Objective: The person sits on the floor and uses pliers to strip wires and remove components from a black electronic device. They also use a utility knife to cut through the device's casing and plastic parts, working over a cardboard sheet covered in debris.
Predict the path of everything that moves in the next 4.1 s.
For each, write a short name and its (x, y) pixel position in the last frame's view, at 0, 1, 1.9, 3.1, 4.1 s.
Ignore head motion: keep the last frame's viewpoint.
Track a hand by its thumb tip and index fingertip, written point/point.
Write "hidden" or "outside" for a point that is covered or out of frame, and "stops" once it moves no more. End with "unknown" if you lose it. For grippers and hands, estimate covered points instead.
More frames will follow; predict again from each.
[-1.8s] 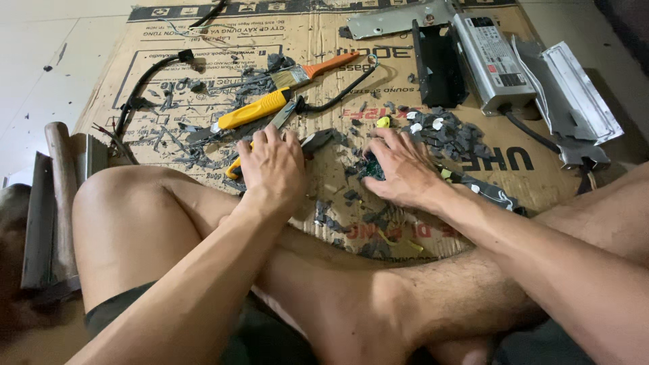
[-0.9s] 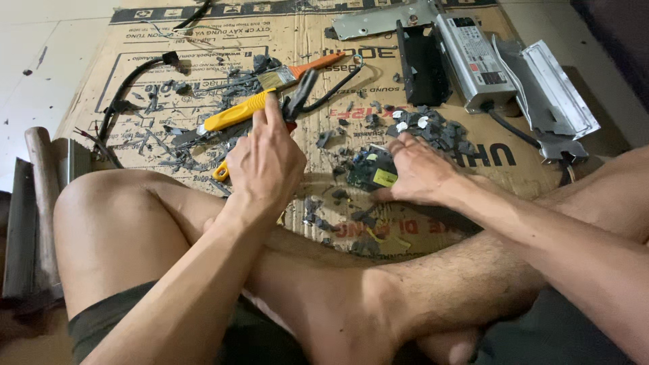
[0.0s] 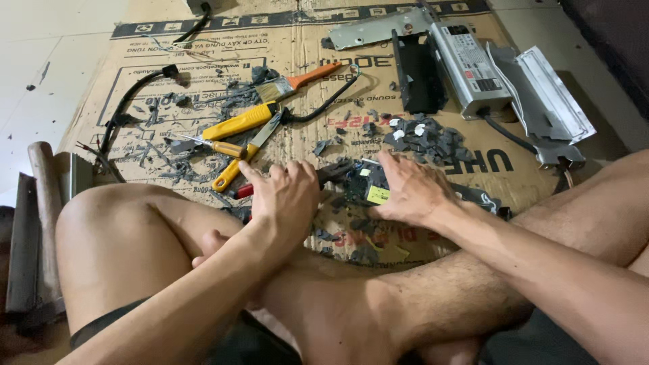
red and black pliers: (320, 175) (327, 181) (313, 203) (320, 166) (273, 210)
black potted circuit board: (416, 197) (416, 195) (419, 194) (415, 197) (417, 210)
left hand: (299, 200)/(298, 172) (318, 194)/(313, 189) (337, 209)/(329, 211) (324, 184)/(316, 185) (353, 185)/(354, 181)
right hand: (375, 215)/(380, 166) (375, 212)/(380, 167) (394, 188)/(373, 167) (394, 154)/(382, 151) (355, 178)/(360, 184)

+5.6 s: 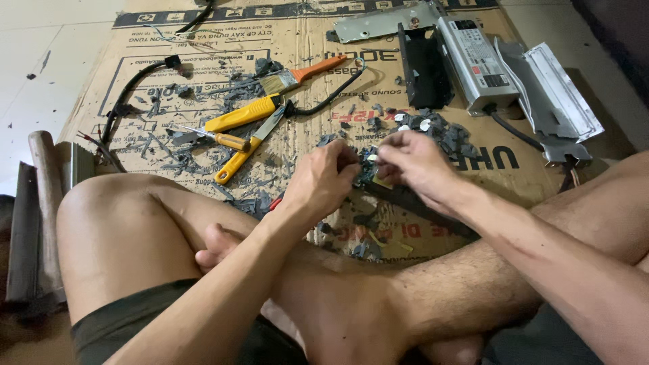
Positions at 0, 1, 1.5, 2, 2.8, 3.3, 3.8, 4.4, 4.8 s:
red and black pliers: (276, 204) (277, 204) (278, 206) (278, 204) (278, 204) (328, 176) (303, 156) (315, 178) (317, 177)
left hand: (359, 172)/(357, 166) (355, 173)/(357, 165) (348, 170)/(354, 159) (356, 183)/(354, 163) (363, 167)/(358, 177) (320, 194)/(301, 177) (290, 181)/(280, 176) (293, 174)/(297, 186) (297, 178)/(295, 186)
right hand: (381, 146)/(382, 144) (367, 178)/(368, 182) (381, 167)/(372, 177) (379, 168)/(373, 183) (380, 157)/(377, 174) (435, 55)/(436, 59) (363, 170)/(349, 154) (363, 175)/(353, 160) (364, 177)/(349, 161)

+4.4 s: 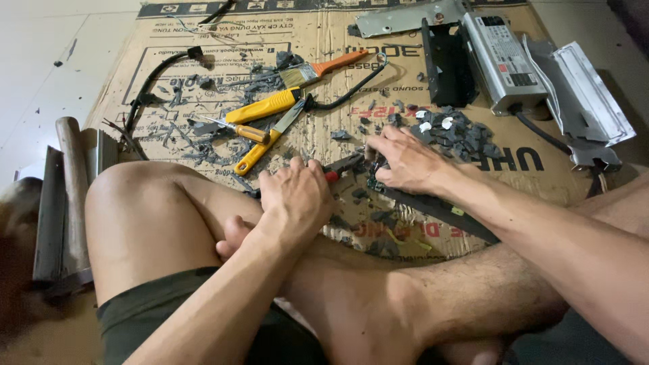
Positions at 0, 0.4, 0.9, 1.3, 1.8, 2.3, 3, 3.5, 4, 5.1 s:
red and black pliers: (336, 171) (339, 170) (345, 179) (348, 180) (326, 204) (344, 190) (349, 186) (358, 176) (369, 179) (367, 169)
black potted circuit board: (434, 201) (437, 202) (445, 205) (447, 197) (451, 192) (468, 176) (462, 167) (465, 174) (460, 177) (460, 177)
left hand: (315, 166)/(317, 179) (319, 171)/(315, 179) (335, 194)/(325, 179) (331, 203)/(319, 187) (337, 201)/(333, 213) (358, 196)/(352, 208) (360, 191)/(361, 203) (365, 177)/(362, 182) (380, 187)/(375, 196) (372, 178)/(367, 185)
right hand: (383, 171)/(373, 155) (384, 173)/(369, 156) (378, 197)/(406, 161) (374, 206)/(404, 161) (374, 199)/(404, 158) (392, 166)/(413, 140) (392, 152)/(402, 138) (409, 138)/(411, 133) (412, 139)/(408, 127) (442, 125)/(442, 121)

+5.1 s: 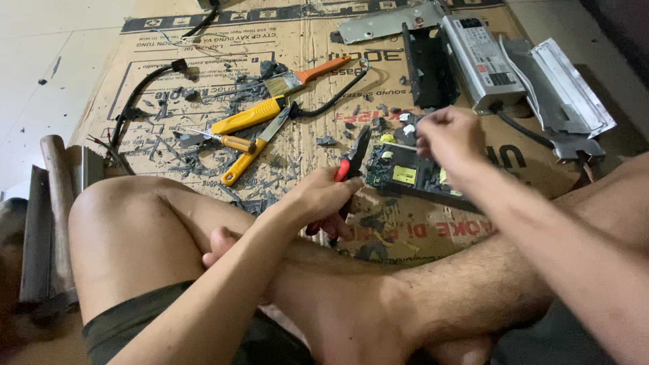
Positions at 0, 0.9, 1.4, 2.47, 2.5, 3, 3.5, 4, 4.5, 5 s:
red and black pliers: (349, 176) (296, 143) (313, 163) (308, 136) stops
small orange-handled screwdriver: (227, 140) (227, 140) (227, 140) (227, 140) (227, 140) (287, 159) (366, 183) (370, 187) (371, 182) hidden
left hand: (356, 185)/(352, 191) (302, 153)/(283, 151) (315, 191)/(314, 186) (304, 161)/(289, 145) (293, 159)/(275, 139) (299, 138)/(285, 148) (356, 189)/(364, 189) (362, 212)/(363, 213) (356, 201)/(366, 203) (370, 193)/(370, 195)
right hand: (423, 129)/(422, 124) (374, 194)/(391, 143) (371, 184)/(392, 142) (379, 194)/(393, 143) (381, 193)/(393, 143) (385, 193)/(389, 152) (379, 198)/(383, 154) (378, 196)/(385, 153) (374, 201)/(384, 156) (384, 194)/(382, 158)

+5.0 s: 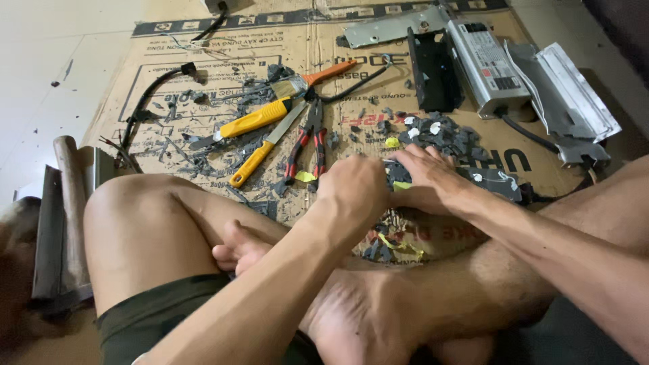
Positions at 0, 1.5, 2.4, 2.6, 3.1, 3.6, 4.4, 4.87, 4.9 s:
left hand: (376, 194)/(376, 197) (369, 198)/(383, 202) (385, 202)/(387, 204) (384, 209)/(383, 199) (383, 194)/(387, 193) (389, 195)/(384, 205) (392, 204)/(388, 205) (377, 194)/(379, 182) (373, 192)/(375, 181)
right hand: (390, 196)/(389, 160) (393, 196)/(392, 158) (390, 196)/(395, 156) (391, 197)/(395, 155) (388, 197)/(393, 157) (388, 194)/(394, 156) (403, 183)/(393, 156) (396, 193)/(395, 157) (396, 193)/(395, 157)

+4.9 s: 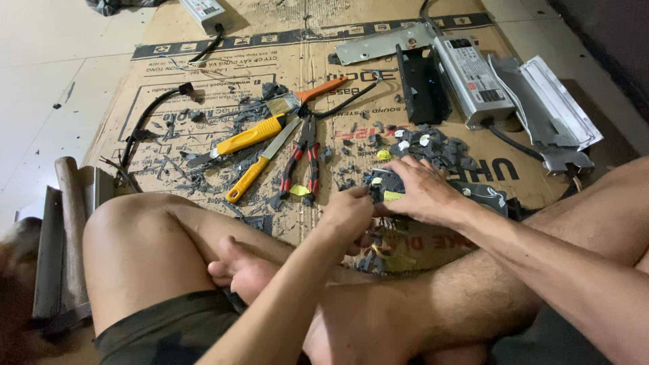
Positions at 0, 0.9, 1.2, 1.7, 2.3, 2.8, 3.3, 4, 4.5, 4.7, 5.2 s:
left hand: (364, 205)/(366, 194) (367, 204)/(372, 200) (365, 209)/(370, 203) (366, 223)/(365, 199) (362, 217)/(368, 200) (364, 220)/(360, 210) (365, 201)/(367, 198) (376, 207)/(374, 201) (372, 213)/(380, 215) (370, 217)/(365, 221) (368, 208)/(362, 207)

